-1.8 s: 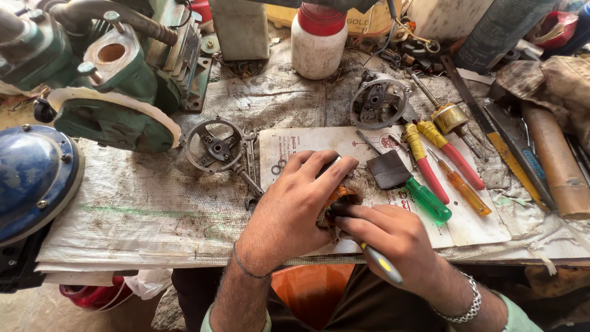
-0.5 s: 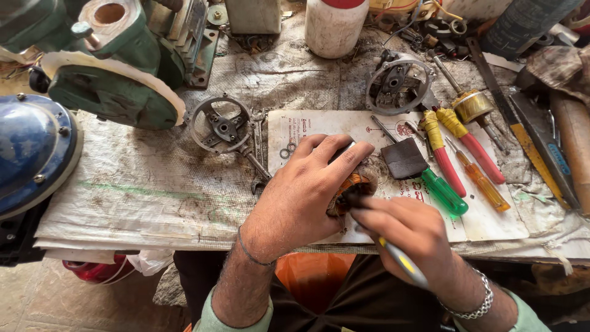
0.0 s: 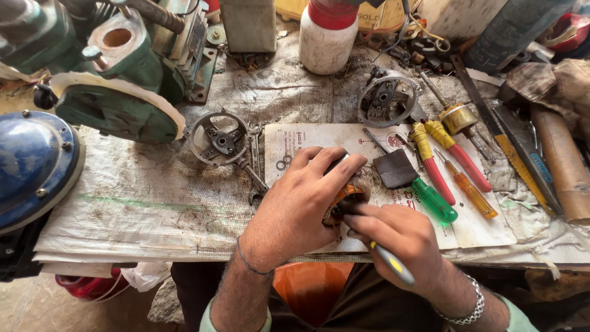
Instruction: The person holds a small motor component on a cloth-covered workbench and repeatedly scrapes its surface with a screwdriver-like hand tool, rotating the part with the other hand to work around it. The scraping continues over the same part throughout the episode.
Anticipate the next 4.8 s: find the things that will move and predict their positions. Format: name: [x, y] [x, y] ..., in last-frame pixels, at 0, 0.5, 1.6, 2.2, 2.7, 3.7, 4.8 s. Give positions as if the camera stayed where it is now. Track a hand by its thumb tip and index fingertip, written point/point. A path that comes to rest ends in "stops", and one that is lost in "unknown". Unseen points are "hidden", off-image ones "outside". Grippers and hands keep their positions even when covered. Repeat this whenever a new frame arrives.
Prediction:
scraping tool with grey and yellow handle: [374, 246] [381, 253] [378, 248] [389, 257] [386, 253] [394, 260] [409, 259]
right hand: [365, 237]/[356, 222] [364, 238]/[357, 223] [367, 239]/[358, 223] [367, 240]/[361, 228] [370, 242]/[361, 226] [369, 239]/[361, 226] [378, 236]/[374, 227]

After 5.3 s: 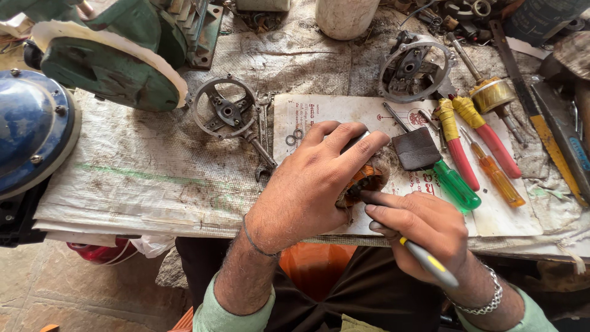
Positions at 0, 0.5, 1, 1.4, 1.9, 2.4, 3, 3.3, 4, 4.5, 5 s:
scraping tool with grey and yellow handle: [405, 242] [418, 251] [408, 247] [415, 241] [401, 252] [404, 242] [426, 261] [409, 242] [405, 234] [393, 241] [429, 243]
left hand: [348, 206]/[384, 133] [344, 208]/[382, 134] [346, 206]/[384, 135] [352, 203]/[389, 133] [351, 205]/[387, 132] [362, 205]/[392, 131] [347, 213]/[381, 131] [346, 205]/[383, 133] [343, 207]/[381, 133] [365, 200]/[384, 133] [353, 209]/[385, 133]
right hand: [382, 221]/[377, 209] [385, 222]/[384, 214] [375, 215]/[380, 208] [380, 211]/[386, 203] [375, 216]/[379, 211] [373, 211]/[380, 205] [386, 225]/[395, 217] [373, 216]/[379, 207] [370, 210]/[375, 200] [366, 218]/[369, 208] [389, 212]/[395, 206]

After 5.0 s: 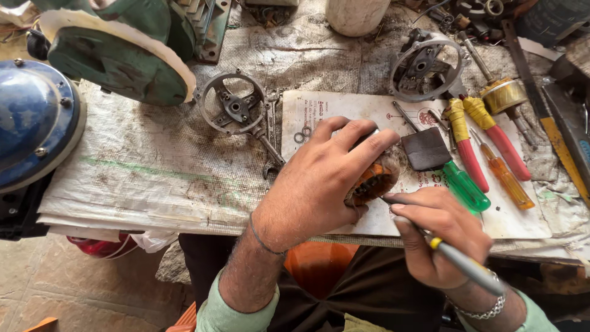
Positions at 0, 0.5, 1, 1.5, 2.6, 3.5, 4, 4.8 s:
scraping tool with grey and yellow handle: [436, 243] [418, 258] [416, 259] [396, 260] [407, 254] [430, 263] [430, 252] [431, 243]
right hand: [395, 212]/[402, 206] [385, 223]/[388, 215] [384, 224]/[388, 216] [372, 224]/[377, 215] [376, 217]/[383, 208] [393, 223]/[398, 213] [395, 217]/[400, 208] [395, 210]/[402, 205]

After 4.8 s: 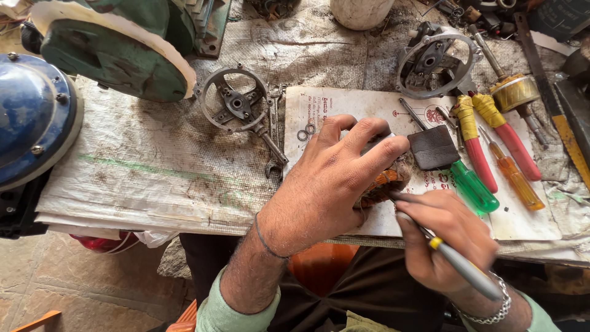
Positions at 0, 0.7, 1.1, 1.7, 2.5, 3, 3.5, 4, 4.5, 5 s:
scraping tool with grey and yellow handle: [436, 243] [432, 246] [421, 238] [412, 244] [423, 255] [426, 253] [422, 247] [419, 249] stops
left hand: [358, 209]/[404, 141] [355, 207]/[402, 134] [359, 202]/[394, 134] [357, 203]/[394, 133] [354, 202]/[394, 138] [354, 207]/[392, 139] [356, 205]/[393, 138] [357, 204]/[393, 141] [352, 199]/[396, 137] [354, 192]/[394, 135]
right hand: [399, 209]/[407, 204] [398, 210]/[401, 203] [389, 208]/[395, 198] [393, 216]/[386, 203] [387, 220]/[391, 212] [390, 218]/[393, 208] [390, 216]/[391, 205] [390, 216]/[392, 207] [391, 215]/[392, 206] [386, 217]/[389, 208]

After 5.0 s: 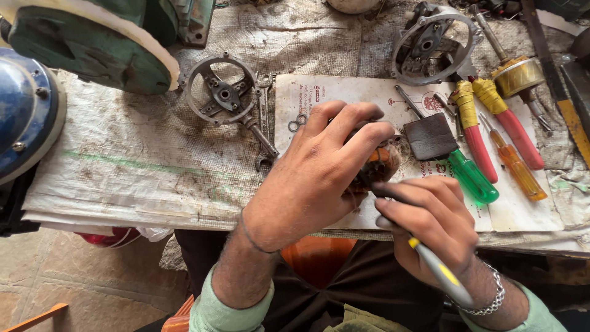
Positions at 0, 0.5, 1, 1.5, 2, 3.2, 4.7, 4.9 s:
scraping tool with grey and yellow handle: [414, 243] [414, 231] [420, 230] [416, 241] [426, 251] [423, 216] [416, 241] [430, 244]
left hand: [349, 184]/[389, 125] [362, 186]/[393, 124] [361, 171]/[382, 110] [355, 178]/[387, 124] [356, 188]/[382, 124] [333, 170]/[366, 142] [374, 139]/[365, 108] [372, 136]/[358, 100]
right hand: [383, 209]/[385, 200] [386, 204]/[388, 196] [388, 202]/[392, 195] [390, 205]/[388, 198] [399, 209]/[391, 204] [387, 195]/[387, 183] [389, 211]/[381, 202] [391, 209]/[389, 202]

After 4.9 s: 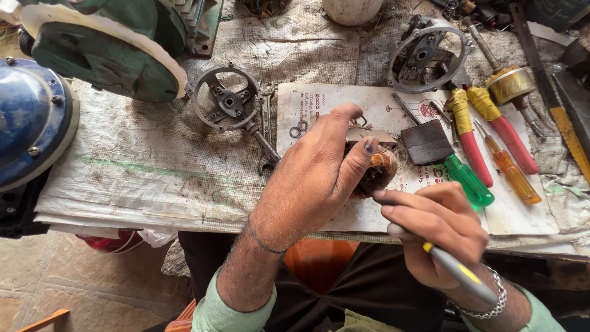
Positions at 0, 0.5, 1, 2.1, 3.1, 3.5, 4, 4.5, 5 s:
scraping tool with grey and yellow handle: [429, 247] [414, 242] [418, 246] [418, 240] [415, 238] [405, 231] [416, 240] [413, 235] [398, 227]
left hand: [370, 142]/[357, 107] [365, 142]/[361, 128] [363, 141]/[358, 126] stops
right hand: [390, 213]/[388, 206] [385, 217]/[379, 205] [391, 213]/[381, 205] [390, 206]/[382, 198] [388, 208]/[382, 198] [392, 215]/[375, 198] [383, 209]/[380, 198] [383, 208]/[380, 198] [385, 218]/[370, 199]

